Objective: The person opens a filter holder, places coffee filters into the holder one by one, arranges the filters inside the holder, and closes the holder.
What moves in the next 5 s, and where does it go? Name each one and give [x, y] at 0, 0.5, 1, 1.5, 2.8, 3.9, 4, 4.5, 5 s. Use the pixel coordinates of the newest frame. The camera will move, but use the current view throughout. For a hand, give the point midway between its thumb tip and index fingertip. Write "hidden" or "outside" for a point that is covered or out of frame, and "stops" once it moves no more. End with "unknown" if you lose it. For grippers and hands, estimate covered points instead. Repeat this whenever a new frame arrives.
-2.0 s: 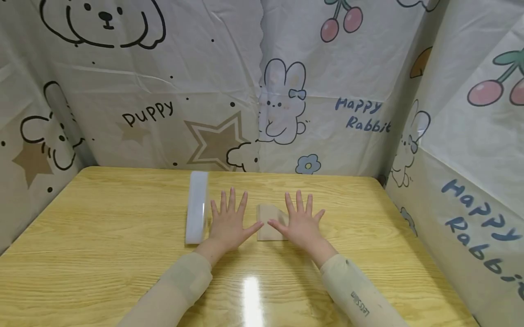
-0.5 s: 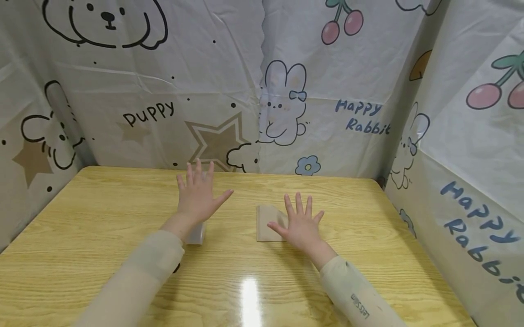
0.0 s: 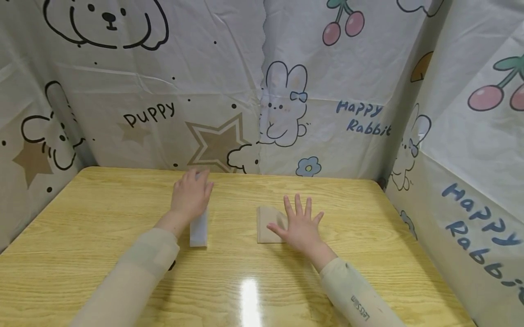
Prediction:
white filter holder with translucent lid: [199, 216] [206, 216] [223, 224] [229, 226] [227, 217] [225, 225] [226, 225] [221, 227] [220, 224]
left hand: [208, 175] [210, 181] [221, 193] [224, 199] [222, 217] [216, 225] [216, 225] [210, 224] [204, 221]

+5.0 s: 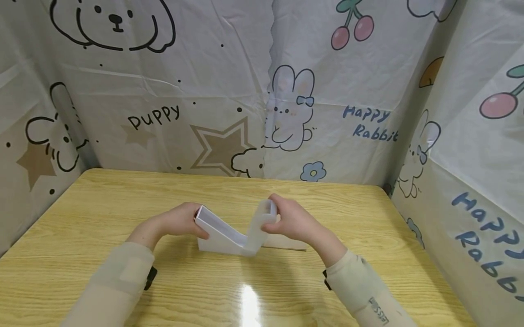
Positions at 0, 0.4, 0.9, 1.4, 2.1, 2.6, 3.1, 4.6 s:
brown paper coffee filter: [282, 240] [282, 240] [282, 240] [282, 240] [282, 240] [282, 240] [285, 229] [273, 186]
right hand: [258, 217] [260, 217] [269, 220] [278, 225] [288, 224] [287, 219] [292, 221] [283, 182]

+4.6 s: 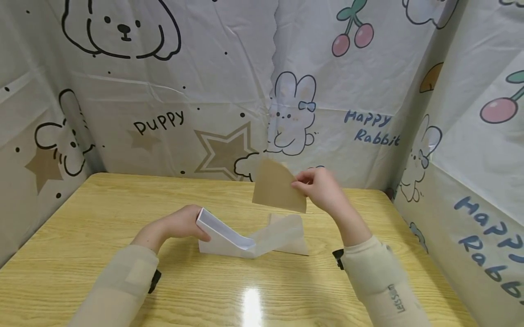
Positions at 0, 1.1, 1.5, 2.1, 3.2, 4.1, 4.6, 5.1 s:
brown paper coffee filter: [278, 188] [247, 206] [240, 212] [236, 214] [225, 227] stops
right hand: [286, 186] [254, 203] [248, 209] [244, 211] [236, 223] [234, 225] [294, 189] unknown

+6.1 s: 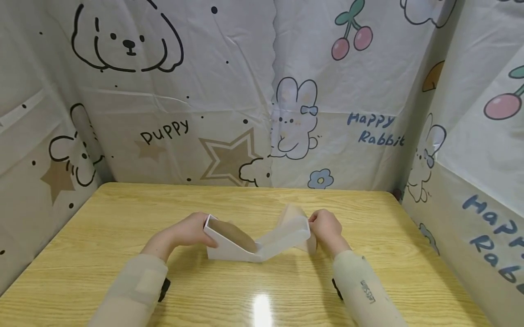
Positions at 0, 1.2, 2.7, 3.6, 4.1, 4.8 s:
brown paper coffee filter: [296, 228] [299, 228] [297, 201] [280, 191] [262, 198] [248, 208]
right hand: [302, 223] [305, 223] [305, 192] [290, 180] [274, 189] [259, 199]

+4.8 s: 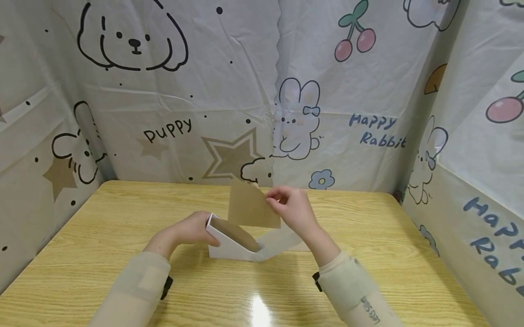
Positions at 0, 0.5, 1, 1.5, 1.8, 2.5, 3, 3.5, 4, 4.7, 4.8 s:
brown paper coffee filter: [251, 206] [245, 213] [243, 217] [240, 221] [239, 223] [237, 227] [235, 230] stops
right hand: [261, 199] [255, 205] [251, 208] [249, 211] [247, 213] [245, 219] [242, 223] [242, 227] [242, 229] [243, 227] [245, 220]

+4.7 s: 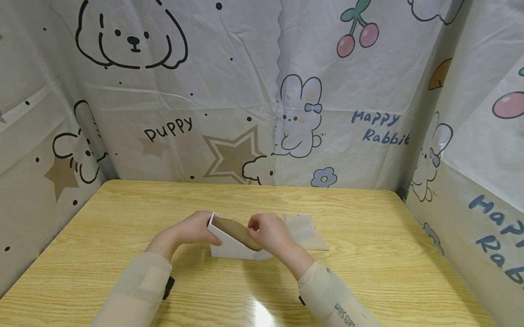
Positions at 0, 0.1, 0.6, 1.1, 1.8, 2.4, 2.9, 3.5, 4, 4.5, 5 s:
white filter holder with translucent lid: [239, 249] [240, 249] [242, 250] [242, 250] [243, 249] [242, 249] [242, 249] [248, 247] [252, 246] stops
brown paper coffee filter: [305, 233] [305, 233] [305, 233] [305, 233] [299, 232] [293, 205] [295, 196] [285, 187] [274, 193] [267, 204] [262, 215]
left hand: [219, 234] [219, 233] [219, 234] [219, 234] [219, 233] [219, 233] [219, 233] [224, 233] [228, 231] [231, 231] [233, 231]
right hand: [245, 226] [247, 219] [295, 191] [303, 221] [306, 223] [300, 198] [303, 189] [295, 186] [285, 191] [276, 200] [269, 209]

